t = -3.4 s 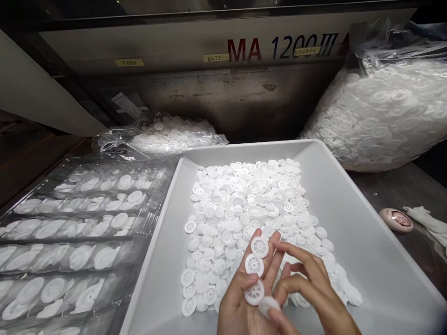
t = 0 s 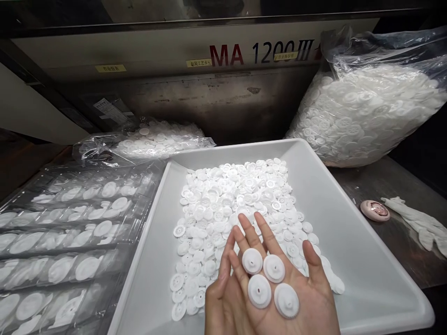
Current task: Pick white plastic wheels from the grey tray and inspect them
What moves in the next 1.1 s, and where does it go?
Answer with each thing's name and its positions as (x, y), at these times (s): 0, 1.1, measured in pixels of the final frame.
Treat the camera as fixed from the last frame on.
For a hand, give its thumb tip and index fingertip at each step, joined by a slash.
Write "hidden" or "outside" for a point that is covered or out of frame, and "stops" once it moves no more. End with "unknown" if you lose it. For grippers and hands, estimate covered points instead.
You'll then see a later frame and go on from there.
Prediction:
four white plastic wheels: (268, 280) (236, 301)
left hand: (226, 262)/(234, 232) (223, 269)/(235, 251)
right hand: (310, 241)/(260, 214) (239, 294)/(230, 248)

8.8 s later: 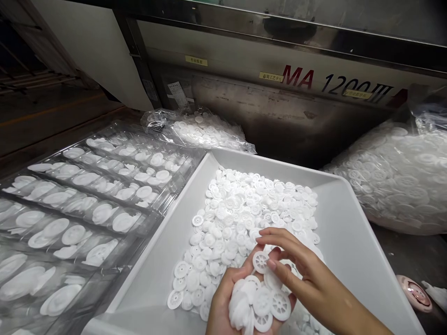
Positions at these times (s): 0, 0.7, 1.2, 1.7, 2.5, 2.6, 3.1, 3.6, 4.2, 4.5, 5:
handful of white plastic wheels: (258, 298) (251, 295) (249, 294) (258, 301) (257, 304) (255, 304) (249, 300) (249, 300) (245, 294) (246, 297) (240, 291)
left hand: (252, 265)/(257, 249) (240, 261)/(253, 246) (238, 260)/(252, 245) (252, 261)/(264, 253) (250, 265)/(264, 255) (247, 263)/(262, 252) (242, 266)/(262, 246) (241, 266)/(256, 250) (242, 261)/(249, 248) (246, 264)/(254, 246) (234, 263)/(243, 243)
right hand: (271, 265)/(260, 248) (277, 271)/(277, 266) (285, 275)/(276, 279) (273, 272)/(263, 254) (273, 258)/(273, 260) (278, 278)/(275, 267) (295, 289)/(285, 287) (296, 294)/(281, 282) (287, 307)/(279, 308) (263, 310)/(259, 282) (272, 275)/(279, 284)

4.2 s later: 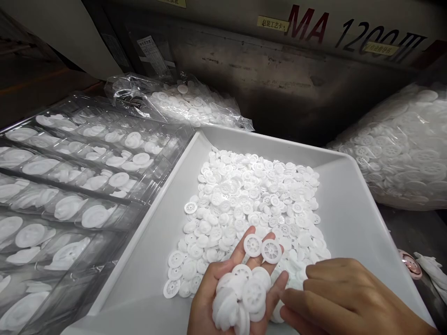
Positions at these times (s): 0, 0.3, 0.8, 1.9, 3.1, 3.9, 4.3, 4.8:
handful of white plastic wheels: (243, 288) (245, 291) (238, 286) (237, 281) (237, 286) stops
left hand: (239, 255)/(247, 236) (243, 256)/(252, 234) (230, 256)/(240, 232) (227, 258)/(236, 232) (235, 255)/(237, 231) (225, 258)/(233, 228) stops
right hand: (292, 303)/(283, 304) (264, 306)/(260, 279) (274, 266)/(281, 275) (280, 252)/(279, 267) (272, 286)/(261, 273) (278, 238)/(276, 249) (274, 277)/(272, 252) (297, 244)/(293, 262)

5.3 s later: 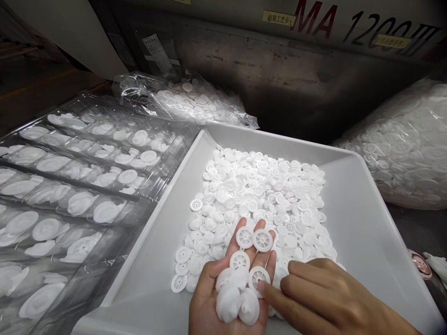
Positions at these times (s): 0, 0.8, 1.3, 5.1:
handful of white plastic wheels: (242, 281) (240, 276) (241, 276) (252, 283)
left hand: (234, 254)/(242, 222) (231, 249)/(238, 218) (231, 248)/(239, 221) (235, 257)/(252, 225)
right hand: (292, 304)/(277, 307) (290, 287)/(267, 275) (302, 250)/(287, 245) outside/(273, 305)

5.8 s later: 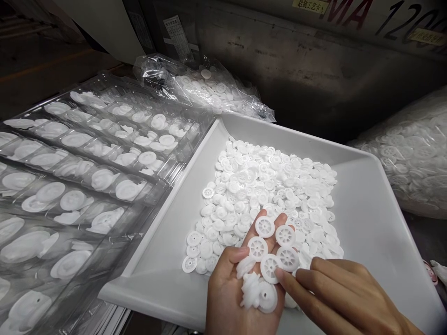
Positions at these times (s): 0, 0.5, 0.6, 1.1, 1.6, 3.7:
handful of white plastic wheels: (265, 266) (266, 263) (267, 264) (260, 257) (258, 257) (260, 253)
left hand: (252, 241)/(267, 210) (253, 239)/(267, 211) (255, 239)/(271, 211) (250, 241)/(259, 215) (243, 239)/(251, 216) (247, 242)/(258, 216)

